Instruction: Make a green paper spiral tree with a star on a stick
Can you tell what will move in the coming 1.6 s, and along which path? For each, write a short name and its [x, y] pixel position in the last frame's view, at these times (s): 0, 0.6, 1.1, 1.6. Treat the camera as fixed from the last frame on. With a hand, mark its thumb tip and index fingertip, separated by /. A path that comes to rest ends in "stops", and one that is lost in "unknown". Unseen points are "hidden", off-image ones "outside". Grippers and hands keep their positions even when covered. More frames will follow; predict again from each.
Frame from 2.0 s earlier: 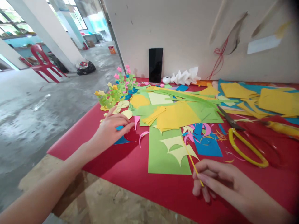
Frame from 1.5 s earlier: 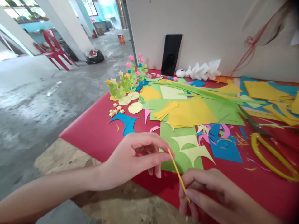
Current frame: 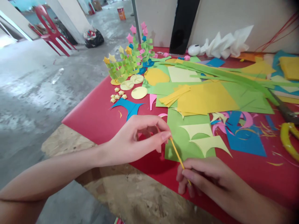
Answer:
thin yellow stick: [180, 161] [184, 169] [188, 181] [188, 181]
left hand: [170, 135]/[170, 141] [173, 147]/[171, 157] [140, 100]/[143, 98] [129, 97]/[129, 96]
right hand: [181, 170]/[183, 193] [180, 173]/[181, 186] [177, 169]/[182, 190] [178, 171]/[181, 190]

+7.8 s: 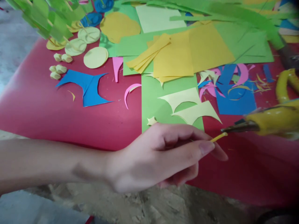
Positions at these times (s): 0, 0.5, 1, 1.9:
thin yellow stick: [208, 142] [207, 146] [211, 183] [213, 157]
pale yellow paper star: [152, 121] [152, 121] [152, 121] [272, 108]
left hand: [211, 145]/[236, 170] [213, 145]/[226, 168] [215, 184]/[226, 202] [219, 157]/[234, 185]

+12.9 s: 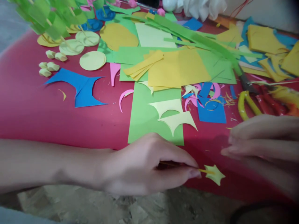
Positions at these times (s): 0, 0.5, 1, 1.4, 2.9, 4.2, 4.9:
left hand: [197, 177]/[198, 183] [196, 174]/[195, 182] [196, 175]/[192, 181] [193, 172]/[190, 183] [193, 172]/[190, 180] [194, 173]/[193, 178] [194, 175]/[191, 179]

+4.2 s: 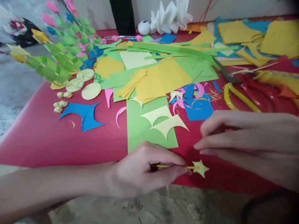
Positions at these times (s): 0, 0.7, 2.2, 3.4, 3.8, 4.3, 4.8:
left hand: [184, 171]/[189, 176] [184, 173]/[187, 178] [182, 168]/[183, 177] [185, 168]/[181, 182] [185, 168]/[183, 183] [184, 168]/[177, 187] [183, 168]/[176, 184]

